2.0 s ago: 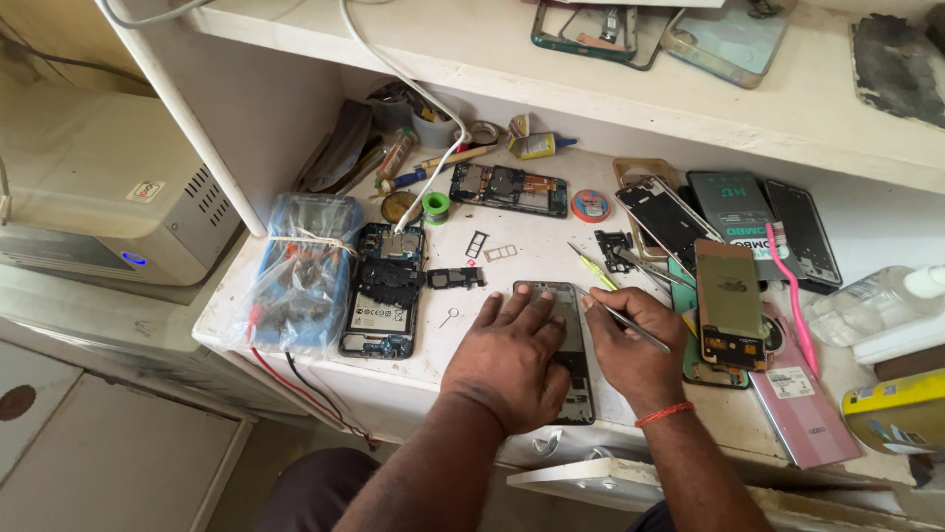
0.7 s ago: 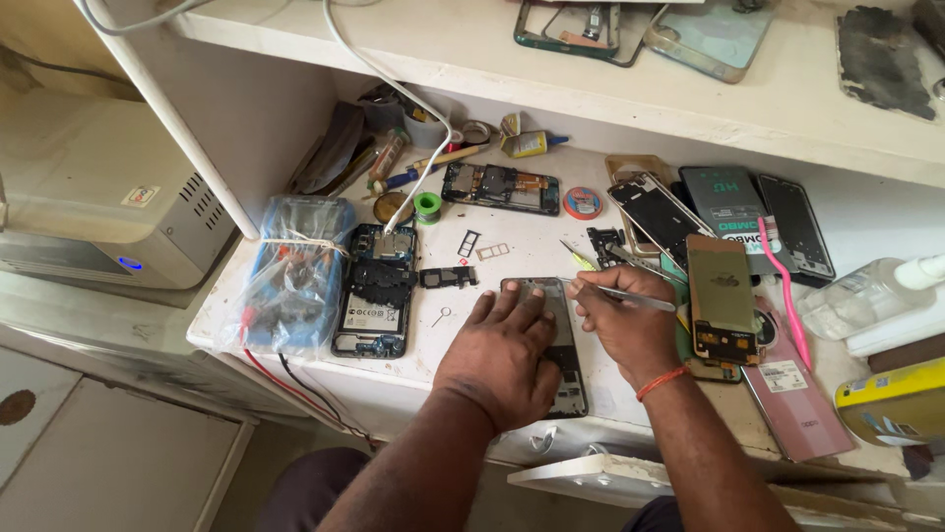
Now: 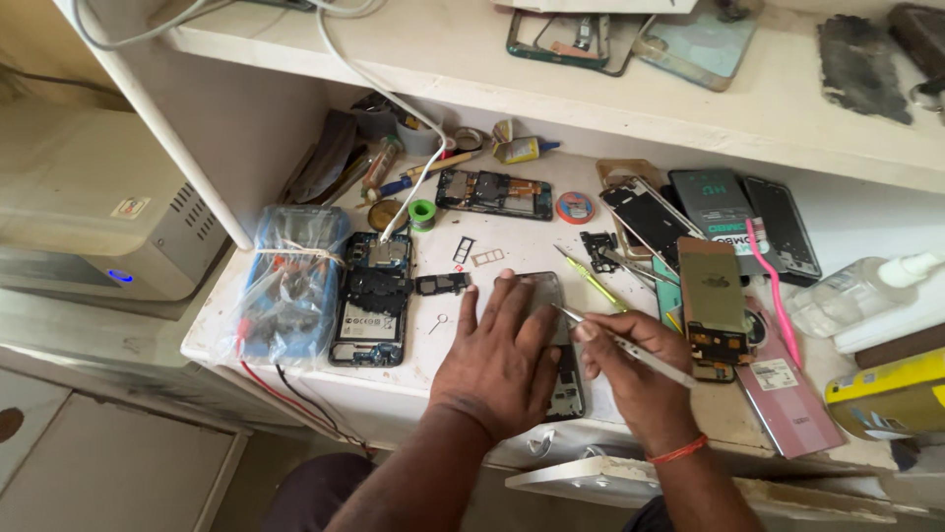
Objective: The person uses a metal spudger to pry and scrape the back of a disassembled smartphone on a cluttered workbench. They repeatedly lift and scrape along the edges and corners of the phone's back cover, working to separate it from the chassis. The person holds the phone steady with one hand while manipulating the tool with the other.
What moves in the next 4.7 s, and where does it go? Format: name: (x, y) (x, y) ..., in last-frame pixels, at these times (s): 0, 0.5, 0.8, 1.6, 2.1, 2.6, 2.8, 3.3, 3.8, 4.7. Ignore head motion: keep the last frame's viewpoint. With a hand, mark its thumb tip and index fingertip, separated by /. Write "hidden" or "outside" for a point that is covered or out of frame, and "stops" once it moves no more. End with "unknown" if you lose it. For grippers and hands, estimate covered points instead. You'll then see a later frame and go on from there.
thin metal spudger tool: (626, 346) (628, 354) (633, 351) (638, 343) (563, 308) (560, 305) (561, 303) (577, 307) stops
left hand: (549, 356)/(544, 308) (548, 351)/(546, 320) (550, 354)/(547, 333) (551, 374)/(547, 335) (552, 387)/(545, 336) stops
right hand: (586, 335)/(583, 324) (584, 343)/(576, 341) (598, 342)/(593, 341) (602, 328)/(599, 314) (537, 300)/(536, 291) (535, 301)/(533, 291) (535, 299)/(533, 290) (549, 295)/(549, 287) stops

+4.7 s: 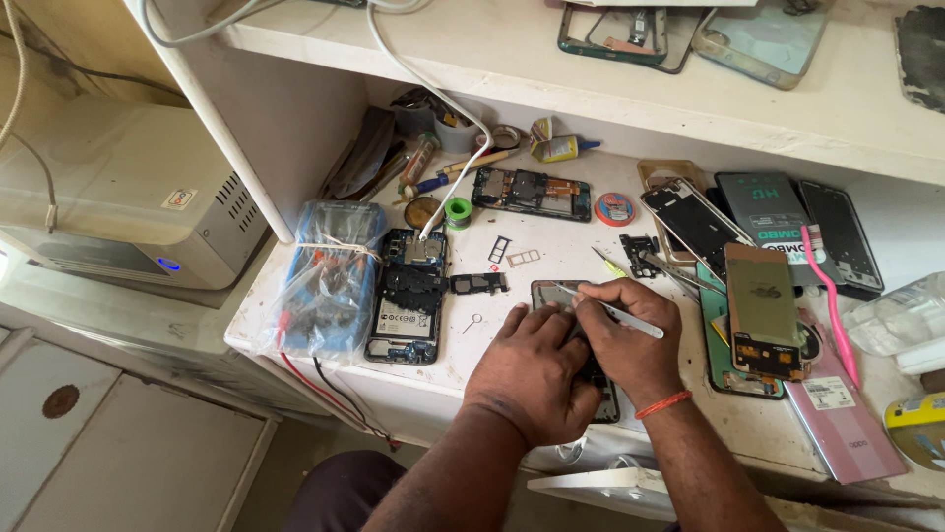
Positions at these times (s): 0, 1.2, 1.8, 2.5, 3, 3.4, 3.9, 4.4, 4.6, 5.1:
thin metal spudger tool: (611, 312) (613, 313) (641, 314) (664, 430) (633, 321) (640, 374) (648, 310) (649, 324) (663, 404) (706, 447)
right hand: (585, 300)/(582, 293) (586, 300)/(585, 292) (612, 290)/(614, 289) (635, 400)/(642, 398) (608, 304)/(612, 302) (618, 350)/(624, 344) (610, 299)/(613, 295) (619, 313)/(618, 308) (637, 383)/(640, 380) (659, 439)/(651, 434)

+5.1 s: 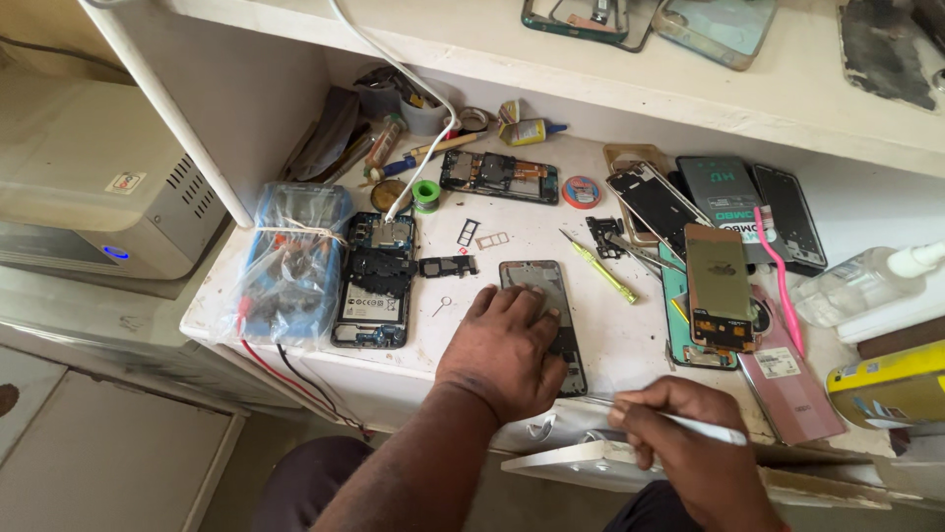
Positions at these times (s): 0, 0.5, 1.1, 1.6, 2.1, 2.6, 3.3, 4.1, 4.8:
thin metal spudger tool: (664, 418) (612, 428) (592, 432) (604, 411) (607, 435) (603, 435) (603, 430) (608, 426) (602, 423)
grey and black phone chassis: (557, 328) (555, 328) (539, 315) stops
left hand: (555, 360)/(548, 317) (549, 355)/(547, 317) (511, 308)/(517, 260) (497, 329)/(510, 273) (489, 347)/(505, 302) stops
right hand: (622, 413)/(615, 409) (576, 426)/(571, 415) (558, 401)/(555, 369) (572, 396)/(573, 381) (574, 414)/(577, 398) (569, 416)/(571, 401) (569, 413)/(570, 400) (572, 409)/(576, 399) (566, 409)/(564, 391)

